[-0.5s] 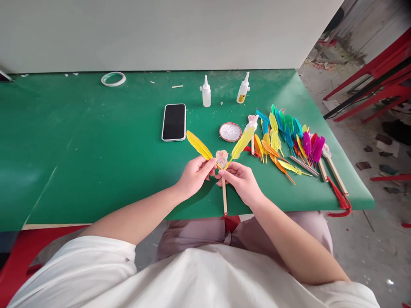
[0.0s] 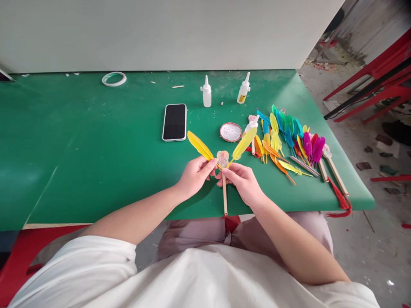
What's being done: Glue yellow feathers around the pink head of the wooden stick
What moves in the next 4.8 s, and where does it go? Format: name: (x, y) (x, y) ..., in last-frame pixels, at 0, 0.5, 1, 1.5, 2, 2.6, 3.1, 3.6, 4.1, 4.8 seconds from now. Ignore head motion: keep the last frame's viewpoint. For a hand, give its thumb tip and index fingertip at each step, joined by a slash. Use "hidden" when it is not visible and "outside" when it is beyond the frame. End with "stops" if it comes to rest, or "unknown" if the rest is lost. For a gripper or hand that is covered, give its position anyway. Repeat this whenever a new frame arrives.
left hand: (218, 160)/(216, 168) (226, 167)/(225, 161) (227, 169)/(228, 167) (230, 173)/(229, 166) (230, 173)/(228, 168) (229, 171)/(229, 166) (230, 171)/(228, 167) (229, 171)/(228, 166) (231, 174)/(229, 167) (228, 174)/(227, 166)
right hand: (224, 169)/(219, 172) (226, 165)/(221, 159) (230, 163)/(231, 165) (227, 166)/(229, 165) (227, 166)/(229, 167) (227, 166)/(229, 167) (227, 166)/(228, 166) stops

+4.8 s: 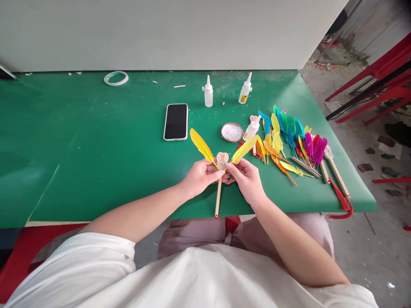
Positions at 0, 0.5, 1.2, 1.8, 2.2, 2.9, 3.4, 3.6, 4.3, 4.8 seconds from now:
wooden stick with pink head, two yellow feathers and red tassel: (221, 175) (222, 174) (220, 170) (215, 167) (215, 165) (211, 165) stops
left hand: (229, 174)/(228, 166) (230, 173)/(229, 166) (224, 163)/(221, 159) (207, 168)/(205, 178) (215, 166)/(219, 167) (214, 168)/(219, 171) stops
right hand: (229, 165)/(227, 166) (229, 163)/(229, 167) (218, 183)/(225, 190) (216, 178)/(220, 183) (218, 174)/(221, 179) (281, 157)/(281, 155) (283, 148)/(284, 146) (277, 151)/(280, 147) (276, 133)/(282, 138) (287, 131)/(287, 134)

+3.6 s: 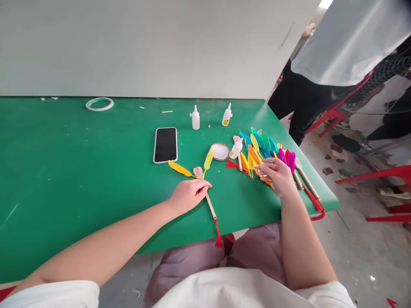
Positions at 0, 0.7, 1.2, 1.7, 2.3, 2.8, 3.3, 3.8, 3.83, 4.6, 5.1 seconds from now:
yellow feather: hidden hidden (263, 139) (258, 151) (272, 155) (252, 141) (254, 140) (208, 162) (208, 162) (209, 169) (207, 173)
yellow feather: hidden hidden hidden hidden hidden (254, 151) (261, 145) (200, 178) (200, 178) (200, 174) (200, 174)
golden yellow feather: hidden (250, 160) (250, 160) (250, 160) (254, 153) (249, 169) stops
left hand: (206, 187)/(211, 189) (206, 187)/(211, 188) (207, 187)/(211, 189) (207, 187)/(211, 189) (207, 187)/(211, 190) (207, 187)/(211, 190) (207, 186)/(211, 187) (206, 181)/(208, 185) (205, 180)/(207, 186) (208, 178)/(207, 183) (209, 178)/(207, 183)
right hand: (260, 166)/(262, 162) (256, 150)/(262, 154) (265, 149)/(265, 150) (255, 168)/(260, 173) (261, 169)/(266, 171) (251, 155)/(252, 151) (257, 151)/(256, 158) (209, 193)/(206, 196) (208, 193)/(205, 195) (213, 186)/(216, 179) (211, 190)/(214, 180)

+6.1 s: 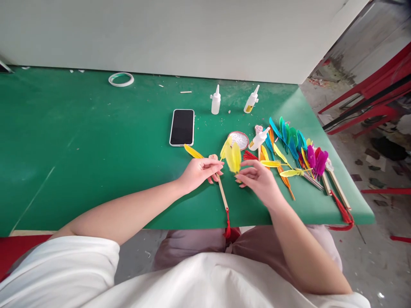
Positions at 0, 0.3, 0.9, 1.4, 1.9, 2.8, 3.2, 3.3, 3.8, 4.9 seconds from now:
white glue bottle with yellow label: (259, 139) (259, 139) (259, 139) (260, 139) (261, 138) (262, 154) (257, 163) (257, 163) (259, 164) (255, 164)
yellow feather: (236, 157) (267, 157) (205, 154) (206, 162) (213, 184) (213, 194) (214, 198) stops
yellow feather: (229, 157) (259, 159) (260, 159) (260, 159) (260, 159) hidden hidden hidden hidden hidden
left hand: (223, 167)/(225, 166) (223, 167)/(224, 166) (218, 161)/(218, 164) (217, 166)/(219, 165) (217, 180)/(228, 175) (219, 188)/(229, 184) (221, 192)/(230, 189) (221, 193)/(231, 190) stops
right hand: (238, 177)/(241, 167) (277, 172)/(275, 164) (223, 168)/(217, 161) (262, 145)/(267, 135) (255, 142)/(260, 140) (266, 154)/(262, 146) (257, 150)/(255, 154) (263, 148)/(254, 155) (278, 145)/(255, 159) (271, 147)/(249, 161)

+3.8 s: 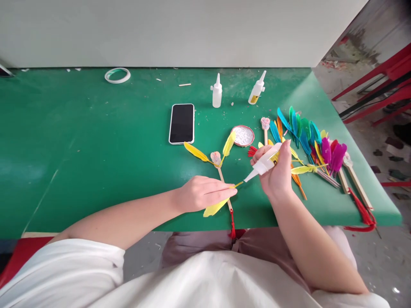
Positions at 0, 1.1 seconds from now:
right hand: (288, 140)/(261, 156) (280, 143)/(254, 159)

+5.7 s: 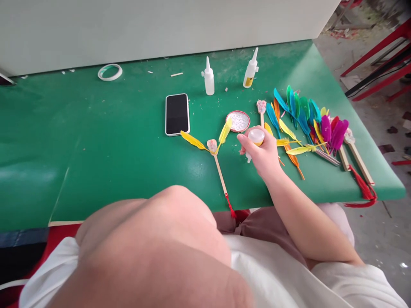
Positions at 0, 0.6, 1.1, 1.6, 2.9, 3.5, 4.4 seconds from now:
white glue bottle with yellow label: (254, 141) (254, 141) (259, 141) (263, 139) (264, 140) (266, 139) (267, 138)
yellow feather: hidden hidden (251, 192) (227, 183) (226, 170) stops
right hand: (239, 136)/(246, 140) (238, 136)/(245, 140) (253, 127)/(249, 137) (287, 123)/(251, 133) (276, 123)/(260, 139) (282, 122)/(262, 136) (285, 120)/(264, 134)

